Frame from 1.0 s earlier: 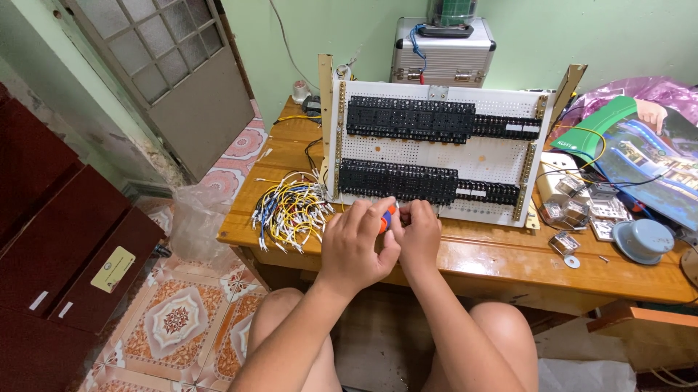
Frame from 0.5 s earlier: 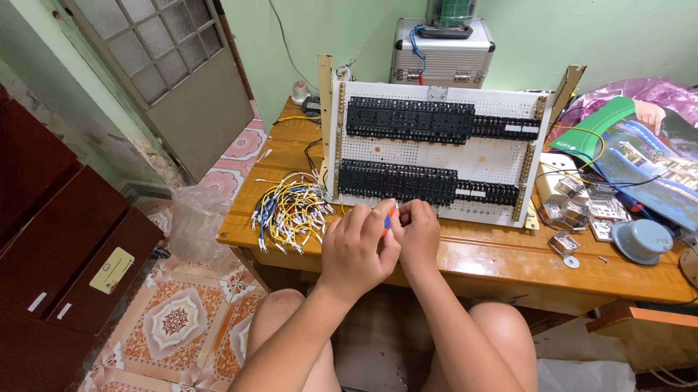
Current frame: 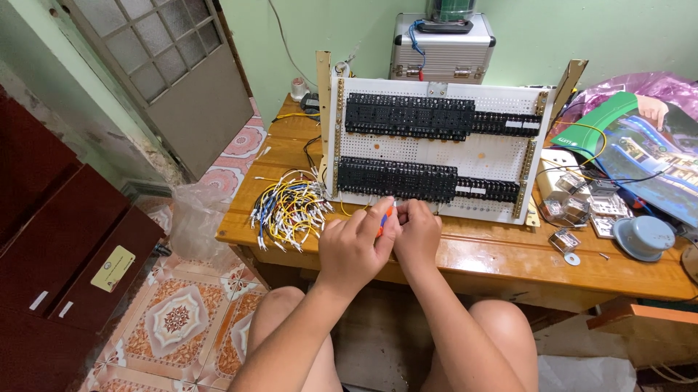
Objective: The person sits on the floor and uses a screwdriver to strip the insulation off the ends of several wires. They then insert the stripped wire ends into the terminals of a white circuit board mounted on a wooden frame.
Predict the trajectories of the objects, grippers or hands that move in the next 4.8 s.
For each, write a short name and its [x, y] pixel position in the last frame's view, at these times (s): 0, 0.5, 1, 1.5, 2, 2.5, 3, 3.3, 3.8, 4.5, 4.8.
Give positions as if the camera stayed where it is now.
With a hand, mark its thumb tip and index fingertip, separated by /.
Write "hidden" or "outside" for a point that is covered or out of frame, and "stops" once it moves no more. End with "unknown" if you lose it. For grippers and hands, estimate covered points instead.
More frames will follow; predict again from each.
left hand: [392, 220]/[390, 200] [388, 219]/[389, 195] [393, 225]/[392, 213] [383, 218]/[381, 217] [383, 219]/[382, 217] [393, 223]/[390, 219] [391, 227]/[395, 198] [395, 224]/[405, 210] [387, 234]/[405, 213] [381, 224]/[387, 204] [387, 223]/[395, 210]

